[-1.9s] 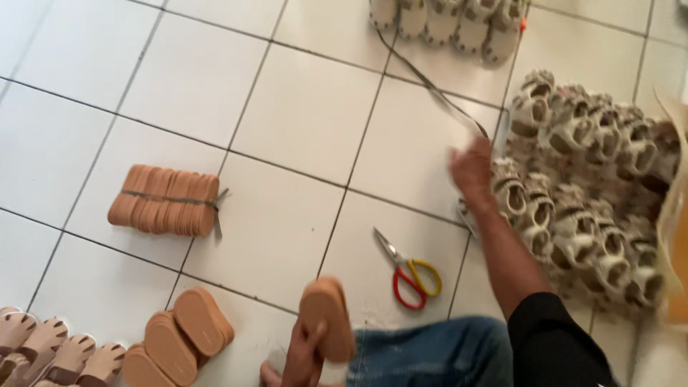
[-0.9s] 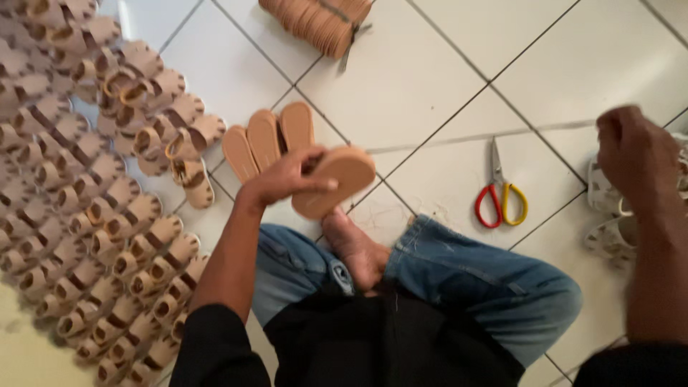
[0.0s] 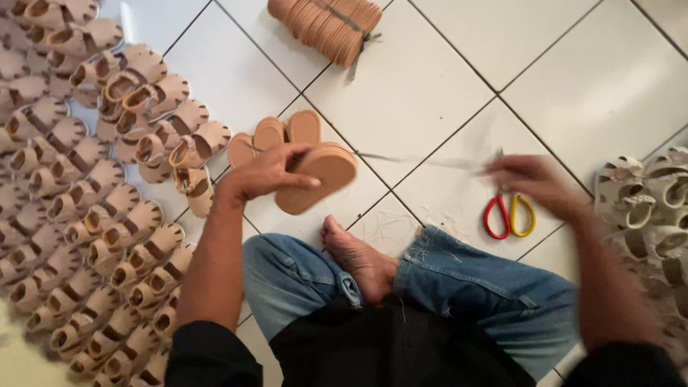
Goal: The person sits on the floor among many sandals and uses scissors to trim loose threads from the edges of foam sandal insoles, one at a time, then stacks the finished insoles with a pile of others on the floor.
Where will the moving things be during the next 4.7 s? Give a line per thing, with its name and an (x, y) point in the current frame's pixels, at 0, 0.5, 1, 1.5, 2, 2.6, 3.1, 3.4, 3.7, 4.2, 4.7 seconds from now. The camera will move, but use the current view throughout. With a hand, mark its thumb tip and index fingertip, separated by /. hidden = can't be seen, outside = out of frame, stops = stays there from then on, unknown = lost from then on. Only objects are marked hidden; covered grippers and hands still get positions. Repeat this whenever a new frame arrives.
grey tying strap: (430, 162) (436, 160) (438, 145) (424, 163) (412, 151) (379, 169) (385, 177) (388, 174) (388, 175) (373, 167) (373, 167)
stack of tan insoles: (317, 178) (354, 178) (416, 156) (398, 161) (387, 164) (405, 168) stops
left hand: (317, 187)/(321, 157) (353, 186)/(347, 167) (376, 183)/(366, 162) (370, 175)/(369, 162) (373, 174)/(373, 173) (352, 184)/(354, 171) (379, 173)/(378, 172) (381, 169)/(377, 169) (378, 168)/(376, 171) (398, 170)/(381, 152) (371, 177)/(366, 162)
right hand: (489, 182)/(477, 171) (504, 168)/(511, 151) (418, 177)/(422, 160) (411, 165)/(421, 139) (393, 172)/(402, 171) (417, 171)/(429, 168) (426, 171)/(431, 174) (427, 171)/(429, 178) (426, 167)/(426, 172) (417, 167)/(422, 149) (453, 159)/(460, 143)

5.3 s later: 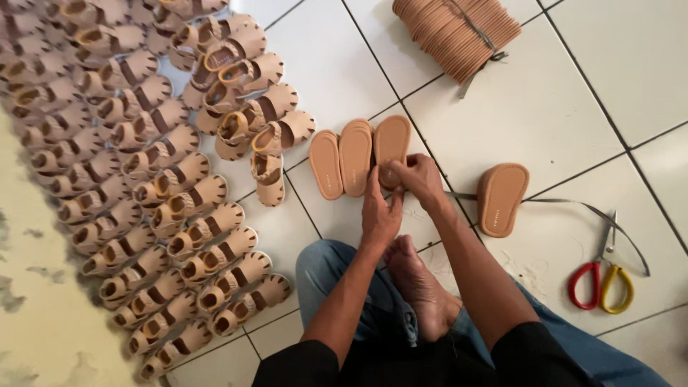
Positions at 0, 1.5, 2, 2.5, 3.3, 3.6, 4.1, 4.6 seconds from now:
stack of tan insoles: (391, 148) (507, 192) (522, 195) (522, 195) (522, 195) hidden hidden hidden
stack of tan insoles: (356, 157) (356, 157) (356, 157) (359, 153) (492, 192) (532, 199) (536, 212) (540, 207)
left hand: (402, 189)/(376, 166) (495, 193)/(466, 171) (453, 190)/(441, 168) (327, 163)/(322, 159) (416, 188)/(412, 166) (513, 192)/(478, 165) (494, 167)/(481, 141) (364, 158)/(337, 146)
right hand: (390, 161)/(408, 158) (505, 210)/(506, 188) (518, 206)/(548, 188) (359, 159)/(382, 153) (476, 205)/(506, 166) (518, 200)/(532, 179) (561, 185)/(549, 160) (643, 230)/(637, 202)

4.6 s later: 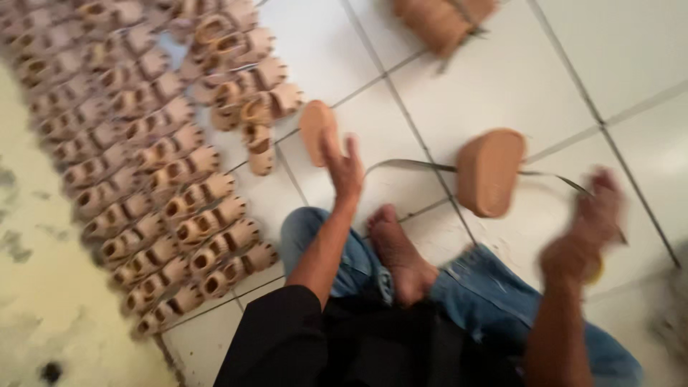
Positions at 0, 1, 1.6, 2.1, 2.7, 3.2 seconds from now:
stack of tan insoles: (318, 132) (421, 110) (451, 157) (498, 168) (494, 176) (502, 173)
left hand: (351, 130)/(327, 119) (428, 127)/(414, 97) (448, 164)/(440, 133) (501, 163)/(470, 135) (496, 169)/(479, 141) (510, 164)/(489, 133)
right hand: (609, 195)/(607, 170) (559, 205)/(580, 183) (465, 177)/(492, 142) (520, 177)/(516, 155) (525, 185)/(535, 184) (520, 169)/(510, 175)

